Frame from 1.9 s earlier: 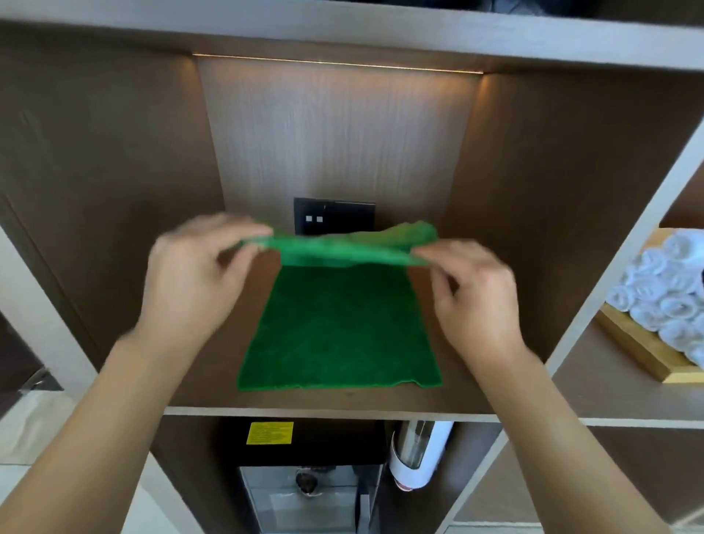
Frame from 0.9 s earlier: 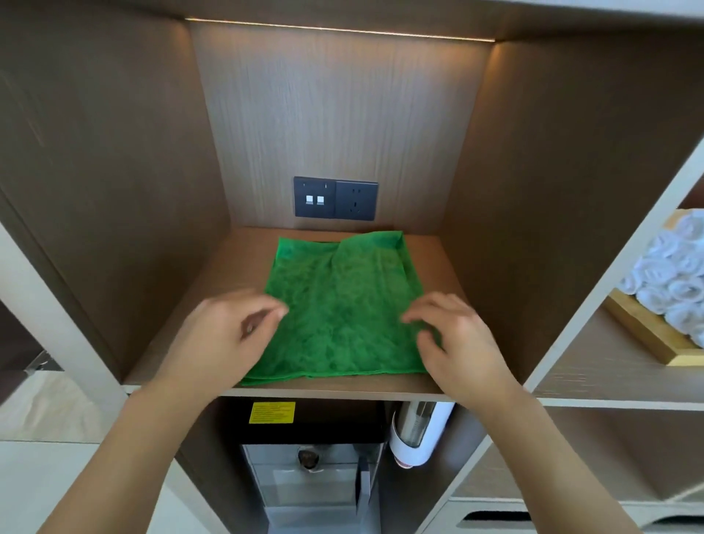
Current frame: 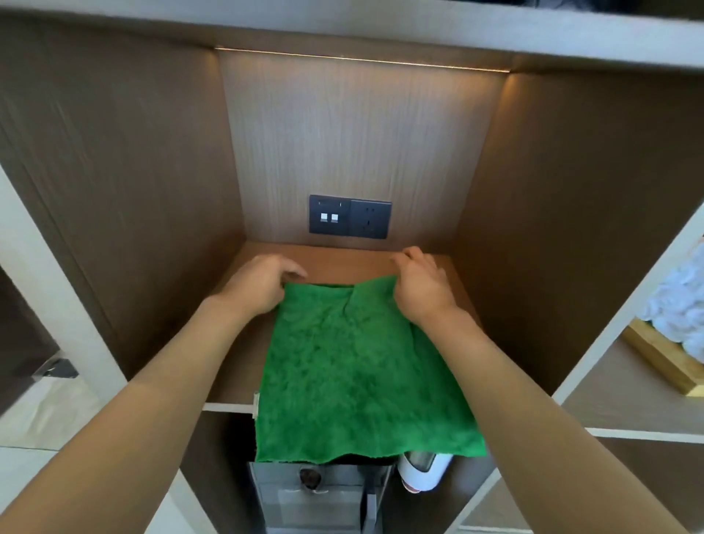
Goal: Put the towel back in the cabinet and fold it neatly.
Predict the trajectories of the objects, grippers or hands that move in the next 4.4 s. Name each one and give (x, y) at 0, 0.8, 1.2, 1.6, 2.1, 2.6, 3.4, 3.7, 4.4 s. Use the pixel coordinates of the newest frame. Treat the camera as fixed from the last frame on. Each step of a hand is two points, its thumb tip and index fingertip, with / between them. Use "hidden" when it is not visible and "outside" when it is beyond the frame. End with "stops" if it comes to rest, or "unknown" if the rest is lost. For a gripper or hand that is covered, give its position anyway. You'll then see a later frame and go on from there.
green towel: (357, 369) (358, 367) (359, 360) (358, 362) (362, 362) (362, 364) (355, 361) (355, 363) (335, 405)
left hand: (272, 289)/(304, 279) (287, 289)/(303, 282) (280, 261)/(289, 256) (283, 267)/(289, 262) (290, 288)/(305, 275) (282, 284)/(299, 280) (322, 293)/(323, 277) (336, 309)/(336, 280) (312, 418)/(319, 350)
right hand: (408, 285)/(394, 265) (420, 281)/(409, 275) (429, 276)/(418, 266) (426, 273)/(421, 265) (432, 266)/(430, 260) (426, 291)/(420, 271) (370, 315)/(387, 285) (370, 312)/(391, 284) (364, 424)/(377, 359)

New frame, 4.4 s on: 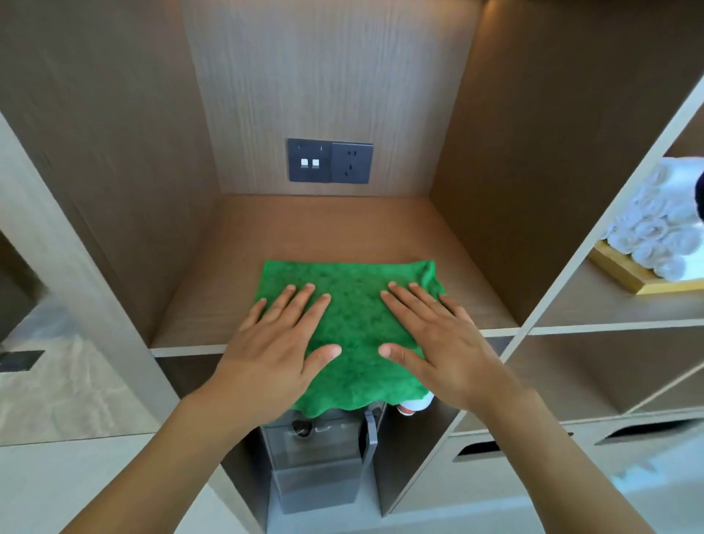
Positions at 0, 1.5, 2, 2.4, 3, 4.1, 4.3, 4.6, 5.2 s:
green towel: (352, 333) (345, 324) (331, 301) (327, 304) (343, 308) (355, 324) (355, 327) (356, 326) (352, 331)
left hand: (337, 342)/(327, 286) (296, 332)/(305, 319) (231, 245)/(234, 227) (298, 285)/(315, 264) (298, 302)/(283, 324) (338, 330)/(346, 294) (334, 348)/(337, 309) (334, 346)/(336, 312) (307, 277)/(307, 261)
right hand: (383, 344)/(384, 290) (407, 326)/(392, 312) (437, 237)/(429, 224) (352, 280)/(350, 259) (381, 283)/(363, 262) (376, 334)/(369, 289) (385, 345)/(376, 299) (382, 345)/(377, 298) (394, 282)/(394, 267)

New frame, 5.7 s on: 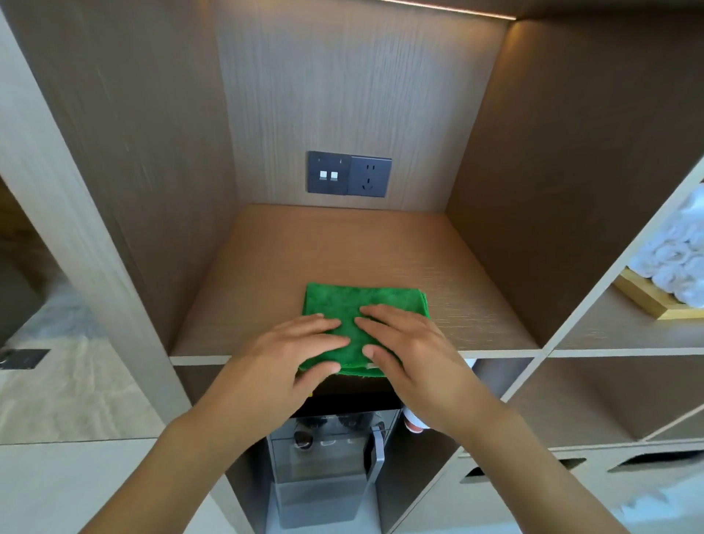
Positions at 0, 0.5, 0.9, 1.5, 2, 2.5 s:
green towel: (361, 325) (390, 284) (416, 259) (426, 232) (427, 218) (425, 217)
left hand: (339, 361)/(349, 336) (374, 302)/(385, 286) (397, 295)/(401, 269) (400, 270)/(405, 248) (398, 249)/(408, 231) (395, 247)/(401, 227)
right hand: (369, 346)/(357, 321) (411, 287)/(393, 273) (438, 283)/(421, 258) (412, 265)/(421, 238) (412, 245)/(421, 224) (412, 246)/(423, 224)

